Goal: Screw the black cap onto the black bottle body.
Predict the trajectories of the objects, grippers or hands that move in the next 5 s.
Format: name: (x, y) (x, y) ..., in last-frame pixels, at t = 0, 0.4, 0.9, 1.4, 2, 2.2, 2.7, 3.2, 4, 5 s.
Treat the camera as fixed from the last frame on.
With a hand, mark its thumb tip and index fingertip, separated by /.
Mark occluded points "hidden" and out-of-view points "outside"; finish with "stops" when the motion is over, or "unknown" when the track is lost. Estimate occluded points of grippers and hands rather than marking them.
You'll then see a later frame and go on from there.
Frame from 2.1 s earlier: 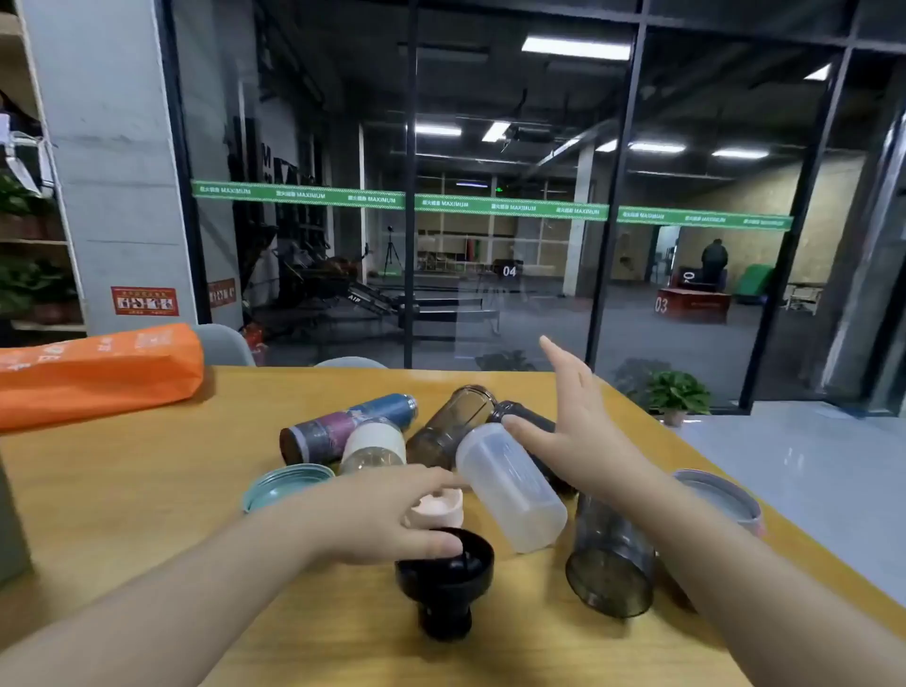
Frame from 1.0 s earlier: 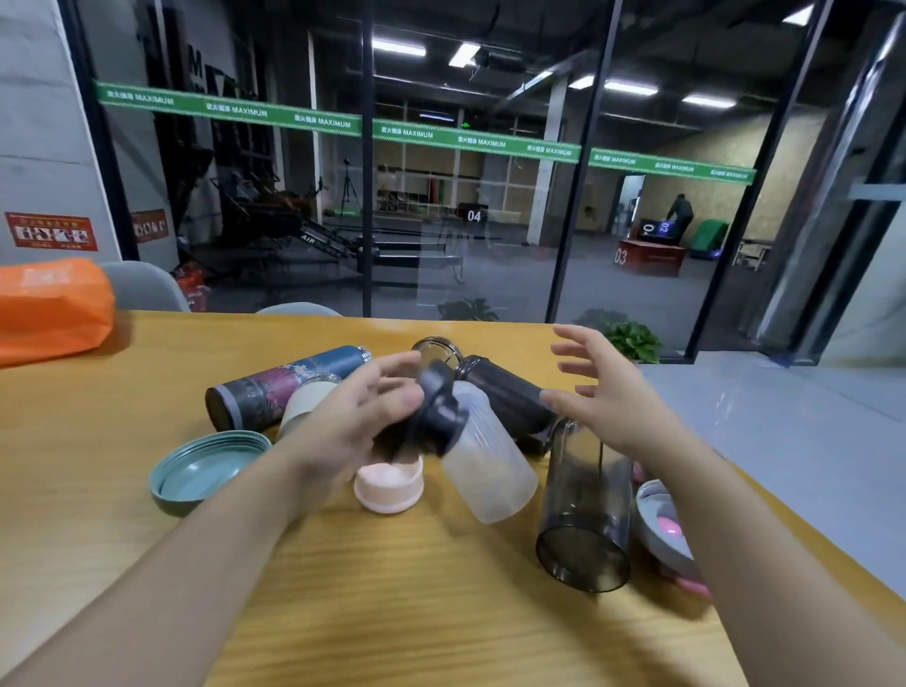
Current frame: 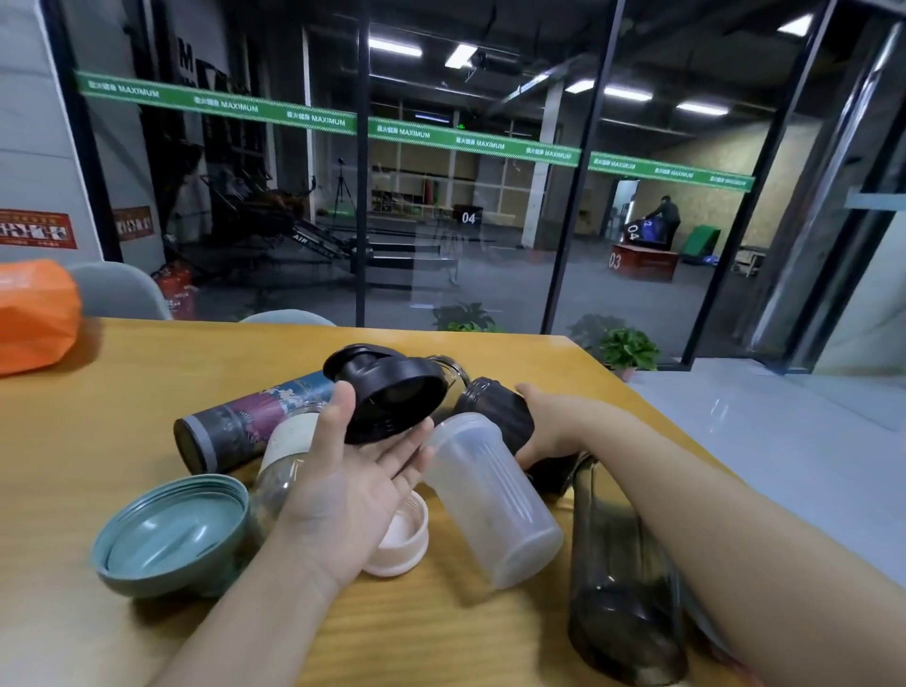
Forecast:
black bottle cap: (385, 391) (362, 392) (357, 383) (380, 395) (391, 406) (394, 408) (392, 407) (365, 408) (360, 403) (366, 400)
black sport bottle body: (512, 425) (521, 383) (491, 388) (491, 427) (489, 436) (493, 438) (498, 447) (492, 440) (482, 432) (484, 438)
left hand: (362, 392)/(415, 385) (371, 390)/(383, 373) (401, 410)/(370, 358) (433, 426)/(398, 367) (436, 436)/(406, 376) (434, 443)/(409, 379) (435, 455)/(417, 381) (434, 434)/(409, 376) (403, 408)/(391, 367) (398, 407)/(400, 363)
right hand: (509, 466)/(513, 384) (516, 418)/(531, 342) (518, 456)/(509, 333) (524, 473)/(503, 357) (509, 491)/(495, 375) (507, 501)/(496, 383) (503, 524)/(493, 383) (515, 521)/(535, 356) (556, 428)/(532, 383) (579, 417)/(565, 479)

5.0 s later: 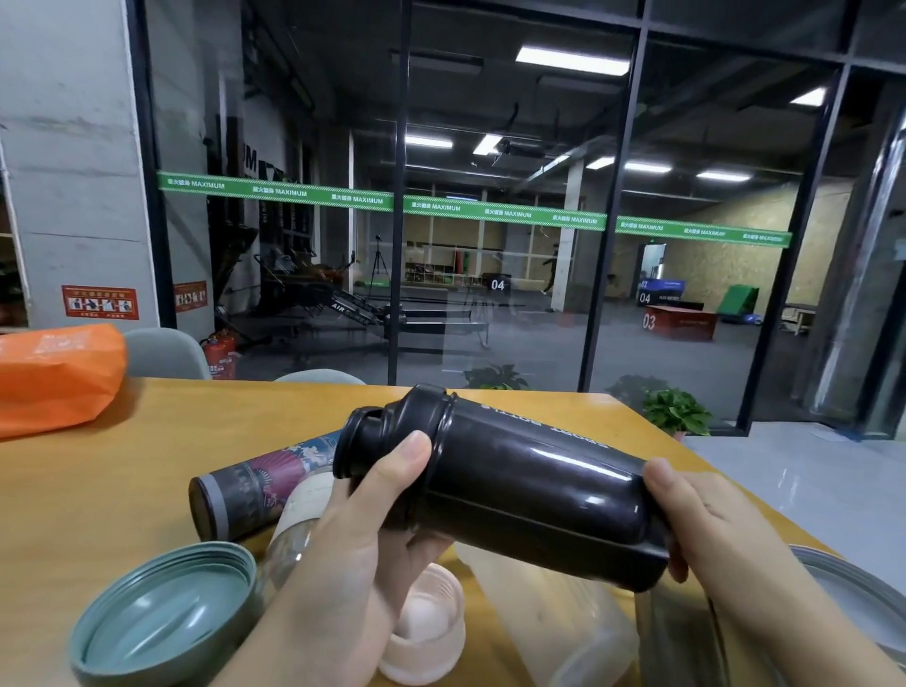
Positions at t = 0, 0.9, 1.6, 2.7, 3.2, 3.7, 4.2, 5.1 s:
black bottle cap: (394, 450) (372, 457) (372, 458) (366, 462) (385, 456) (371, 456) stops
black sport bottle body: (545, 493) (517, 481) (522, 486) (506, 485) (531, 498) (519, 472) (521, 484) (527, 484)
left hand: (431, 458)/(433, 411) (407, 442)/(400, 419) (407, 441)/(423, 427) (400, 441)/(407, 427) (436, 443)/(423, 417) (398, 437)/(416, 412) (396, 436)/(427, 423) (414, 438)/(424, 423)
right hand: (658, 473)/(640, 557) (594, 578)/(589, 421) (611, 563)/(593, 450) (590, 599)/(580, 422) (632, 484)/(614, 538) (586, 580)/(592, 389) (573, 638)/(579, 435) (607, 529)/(568, 447)

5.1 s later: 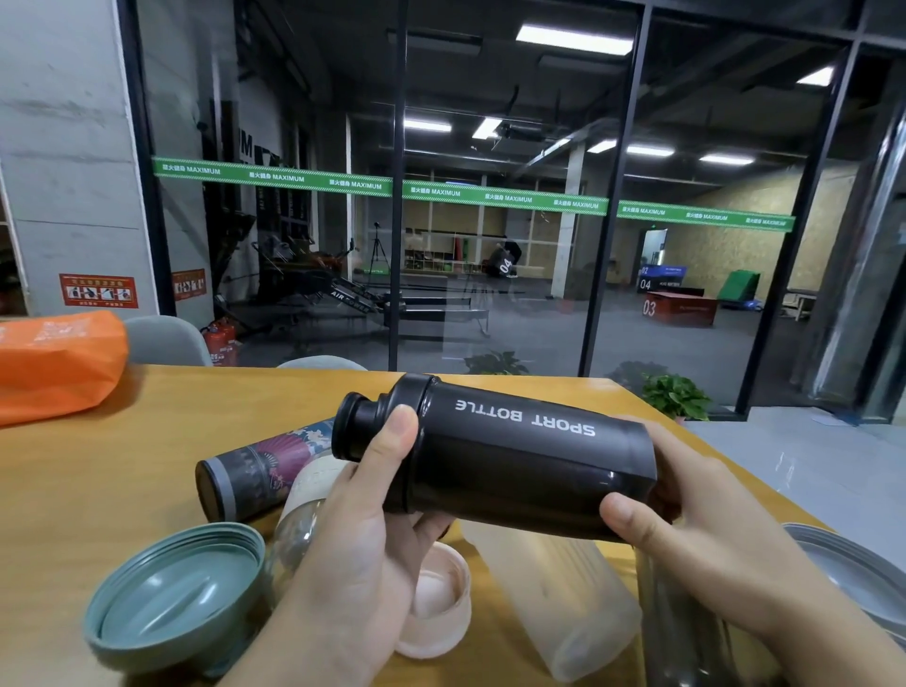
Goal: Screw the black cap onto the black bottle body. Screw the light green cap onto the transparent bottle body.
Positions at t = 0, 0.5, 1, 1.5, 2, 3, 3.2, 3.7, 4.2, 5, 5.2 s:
black bottle cap: (382, 436) (377, 417) (410, 415) (502, 338) (554, 336) (561, 355) (573, 359) stops
black sport bottle body: hidden hidden hidden (544, 370) (539, 411) (543, 430) (587, 439) stops
light green bottle cap: (177, 599) (177, 599) (177, 599) (177, 599) (177, 599) (177, 599) (177, 599) (177, 599) (177, 599) (223, 577) (222, 577)
frosted transparent bottle body: (553, 593) (553, 593) (553, 593) (553, 593) (553, 593) (553, 593) (553, 593) (553, 593) (548, 602) (541, 613) (537, 603)
left hand: (421, 418)/(430, 404) (426, 424)/(384, 366) (497, 465)/(383, 351) (487, 528)/(483, 442) (467, 555)/(454, 500) (471, 606)/(449, 510) (476, 612)/(454, 512) (480, 525)/(459, 494) (318, 516)/(315, 481) (260, 584)/(218, 487) (262, 569)/(206, 480)
right hand: (616, 504)/(574, 426) (594, 505)/(611, 362) (481, 494)/(481, 346) (523, 406)/(553, 312) (524, 403)/(569, 365) (525, 395)/(569, 397) (522, 399)/(566, 400) (480, 518)/(550, 426) (481, 546)/(551, 441) (472, 518)/(549, 422) (469, 510)/(544, 419)

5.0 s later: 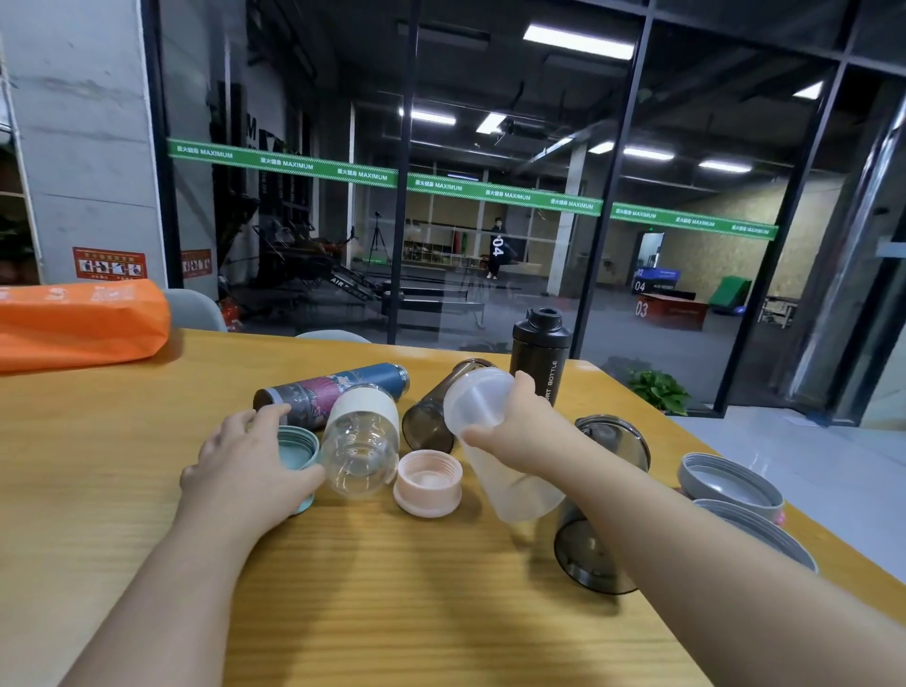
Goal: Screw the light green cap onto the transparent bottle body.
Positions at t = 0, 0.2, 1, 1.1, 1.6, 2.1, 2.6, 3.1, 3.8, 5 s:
light green bottle cap: (290, 456) (290, 456) (321, 385) (337, 385) (390, 322) (393, 323) (389, 315) (416, 330) (422, 351) (387, 346)
frosted transparent bottle body: (503, 445) (501, 437) (499, 398) (496, 395) (503, 375) (497, 381) (492, 371) (488, 369) (486, 382) (476, 362)
left hand: (316, 462)/(282, 400) (317, 453)/(275, 394) (338, 383)/(289, 330) (331, 371)/(309, 332) (371, 306)/(383, 310) (364, 304)/(390, 313) (398, 316)/(405, 310) (437, 340)/(425, 322) (470, 354)/(440, 355) (408, 339)/(411, 339)
right hand: (464, 426)/(523, 368) (462, 418)/(519, 365) (476, 365)/(532, 344) (477, 362)/(525, 348) (506, 356)/(494, 360) (502, 360)/(489, 358) (488, 381)/(511, 313) (472, 421)/(496, 327) (473, 433)/(479, 342) (527, 379)/(532, 326)

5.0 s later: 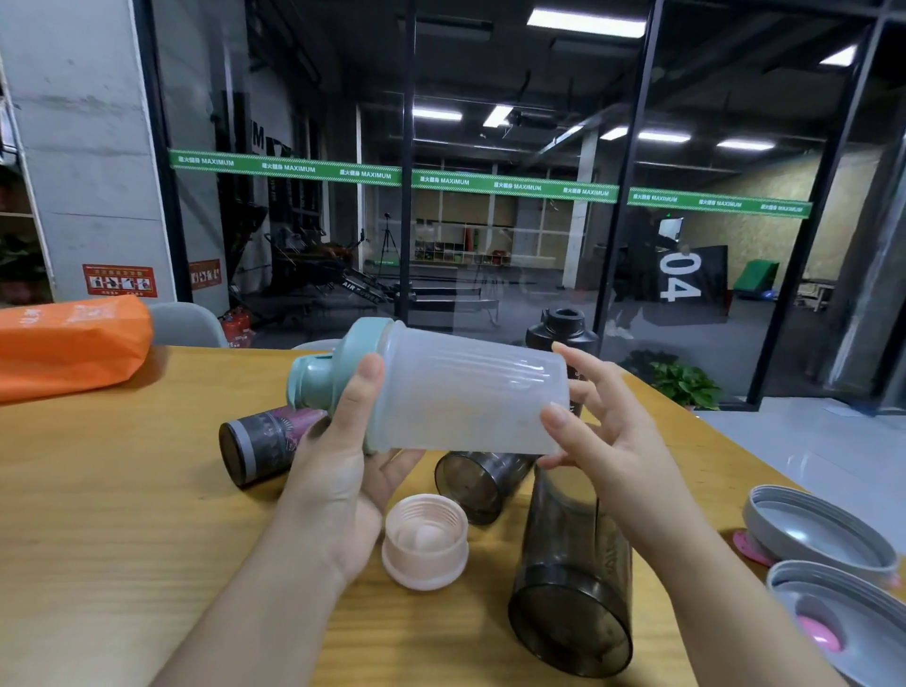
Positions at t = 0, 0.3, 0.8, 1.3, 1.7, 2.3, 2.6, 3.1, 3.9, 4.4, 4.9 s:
light green bottle cap: (344, 382) (365, 377) (341, 385) (361, 386) (339, 383) (351, 381) (341, 383) (359, 378) (339, 380) (356, 379) (344, 381)
frosted transparent bottle body: (473, 394) (493, 401) (467, 393) (487, 402) (468, 392) (479, 403) (469, 398) (484, 407) (461, 402) (477, 409) (466, 398)
left hand: (379, 366)/(389, 363) (417, 363)/(413, 357) (370, 364)/(384, 361) (392, 372)/(409, 362) (373, 364)/(387, 361) (381, 364)/(397, 355) (373, 362)/(388, 362) (394, 356)/(399, 350) (367, 365)/(376, 360) (384, 369)/(393, 357) (368, 365)/(378, 360)
right hand: (546, 417)/(549, 339) (581, 378)/(539, 376) (507, 452)/(543, 331) (559, 394)/(540, 376) (501, 466)/(536, 339) (537, 425)/(528, 369) (497, 474)/(538, 355) (557, 414)/(523, 418) (492, 482)/(531, 358) (548, 422)/(520, 395) (494, 479)/(538, 358)

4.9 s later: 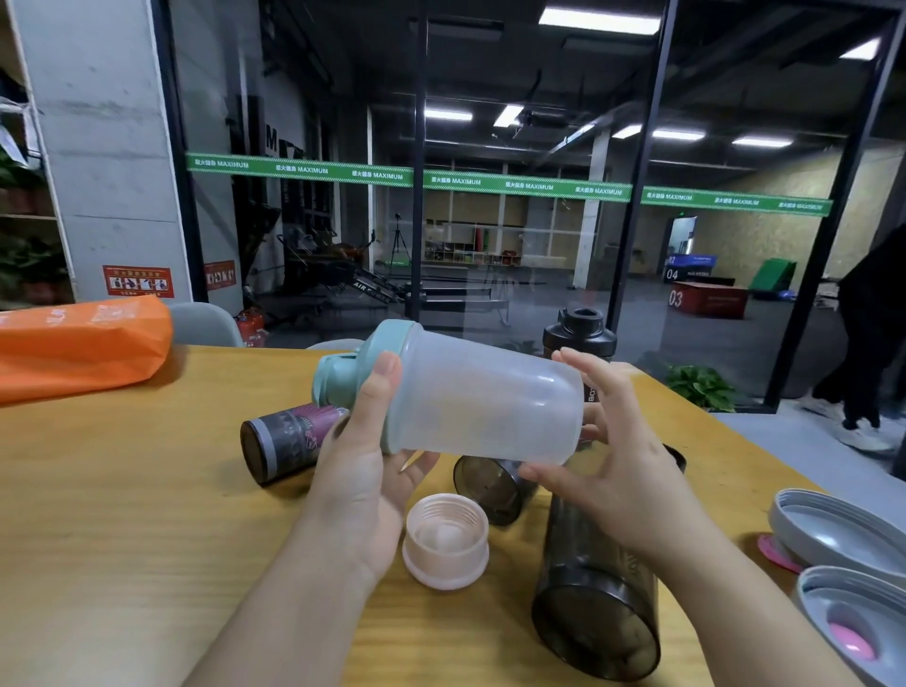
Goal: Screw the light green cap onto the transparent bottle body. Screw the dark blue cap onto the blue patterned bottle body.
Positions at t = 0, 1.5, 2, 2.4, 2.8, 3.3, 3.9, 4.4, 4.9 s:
light green bottle cap: (368, 381) (375, 384) (384, 355) (350, 352) (369, 313) (463, 303) (471, 325) (467, 334) (467, 334)
frosted transparent bottle body: (490, 398) (501, 409) (513, 387) (443, 365) (436, 316) (458, 368) (461, 387) (462, 396) (462, 396)
left hand: (393, 365)/(401, 360) (402, 366)/(431, 368) (436, 363)/(418, 336) (401, 342)/(361, 337) (326, 369)/(342, 345) (347, 423)/(382, 446) (274, 406)/(278, 418) (313, 463)/(248, 406) (298, 469)/(266, 418)
right hand: (516, 480)/(563, 358) (525, 503)/(560, 370) (514, 473)/(570, 350) (431, 421)/(439, 285) (416, 366)/(422, 257) (433, 360)/(485, 331) (434, 376)/(476, 364) (431, 384)/(479, 374) (431, 382)/(483, 376)

